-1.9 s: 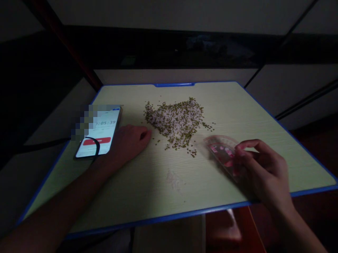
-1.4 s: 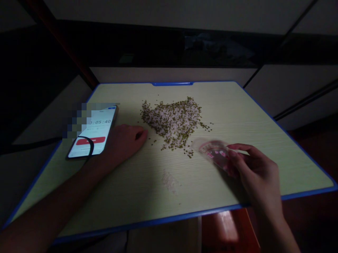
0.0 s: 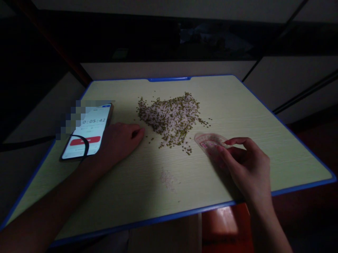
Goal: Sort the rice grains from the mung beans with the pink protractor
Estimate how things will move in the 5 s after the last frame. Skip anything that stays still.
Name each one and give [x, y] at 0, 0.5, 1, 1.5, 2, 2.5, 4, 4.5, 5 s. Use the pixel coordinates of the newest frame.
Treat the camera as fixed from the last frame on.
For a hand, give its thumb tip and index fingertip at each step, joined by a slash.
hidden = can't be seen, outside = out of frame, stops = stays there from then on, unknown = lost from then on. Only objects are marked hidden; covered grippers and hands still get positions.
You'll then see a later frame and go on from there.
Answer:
pink transparent protractor: [212, 145] [206, 144] [210, 149] [214, 150] [209, 150] [205, 151] [207, 152] [208, 152] [211, 153]
right hand: [216, 150]/[226, 145] [212, 151]/[220, 146] [217, 156]/[226, 151] [220, 157]/[229, 152] [218, 157]/[226, 152] [213, 158]/[221, 152] [213, 160]/[223, 153] [215, 161]/[224, 155] [217, 161]/[227, 155]

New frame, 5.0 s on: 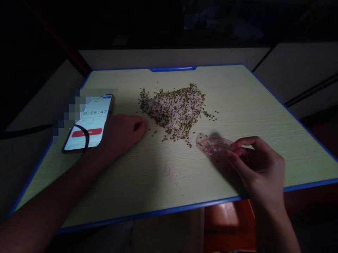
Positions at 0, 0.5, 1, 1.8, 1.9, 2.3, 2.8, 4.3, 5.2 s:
pink transparent protractor: [216, 148] [213, 147] [210, 148] [205, 155] [210, 150] [200, 155] [215, 147] [210, 148] [218, 143]
right hand: [222, 155]/[233, 149] [220, 155]/[230, 151] [218, 154]/[227, 151] [215, 160]/[224, 156] [217, 158]/[227, 155] [206, 163]/[215, 162] [221, 152]/[236, 148] [216, 157]/[227, 151] [222, 152]/[235, 150]

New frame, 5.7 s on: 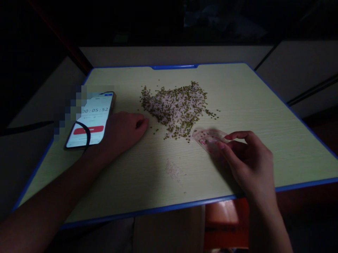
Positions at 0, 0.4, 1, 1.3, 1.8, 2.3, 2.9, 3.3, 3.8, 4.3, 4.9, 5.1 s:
pink transparent protractor: [211, 141] [208, 143] [205, 142] [205, 143] [197, 149] [200, 148] [190, 160] [201, 149] [226, 145] [208, 147] [212, 147] [212, 145]
right hand: [218, 146]/[228, 143] [216, 148]/[225, 142] [214, 147]/[220, 143] [213, 148]/[220, 145] [206, 154]/[212, 150] [210, 154]/[216, 152] [202, 166]/[207, 163] [206, 155]/[217, 158] [228, 152]/[242, 155] [215, 155]/[225, 155] [220, 154]/[230, 156] [220, 151]/[228, 151]

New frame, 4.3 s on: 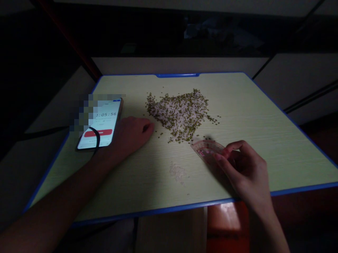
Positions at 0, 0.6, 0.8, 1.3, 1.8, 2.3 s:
pink transparent protractor: [210, 151] [213, 151] [213, 149] [213, 143] [215, 138] [218, 132]
right hand: [216, 158]/[226, 158] [221, 157]/[230, 159] [221, 155]/[229, 155] [220, 150]/[228, 150] [220, 142]/[229, 145] [223, 135]/[232, 137]

